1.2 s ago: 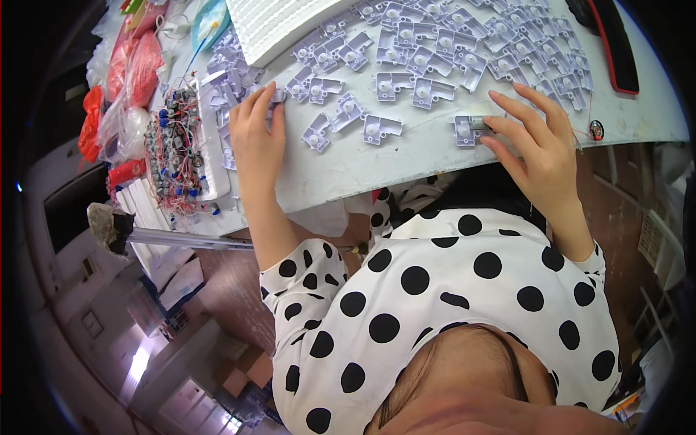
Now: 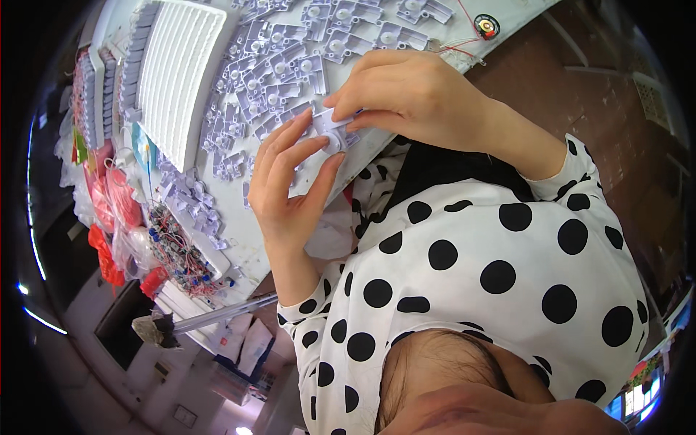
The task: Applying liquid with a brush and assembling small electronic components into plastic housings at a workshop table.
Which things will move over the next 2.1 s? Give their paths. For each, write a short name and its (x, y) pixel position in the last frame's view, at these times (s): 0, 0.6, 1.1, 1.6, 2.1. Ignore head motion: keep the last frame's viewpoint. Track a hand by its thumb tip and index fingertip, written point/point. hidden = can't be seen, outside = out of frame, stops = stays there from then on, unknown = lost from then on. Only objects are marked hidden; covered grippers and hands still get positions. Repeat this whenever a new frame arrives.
small lavender plastic housing: (334, 128) (326, 139) (321, 143) (326, 142) (339, 136)
left hand: (335, 155)/(321, 136) (339, 162)/(317, 147) (332, 162)/(311, 149) (334, 159)/(317, 149) (335, 158)/(335, 141)
right hand: (358, 124)/(345, 111) (393, 115)/(377, 99) (393, 115)/(383, 103) (395, 115)/(386, 102) (389, 131)/(362, 114)

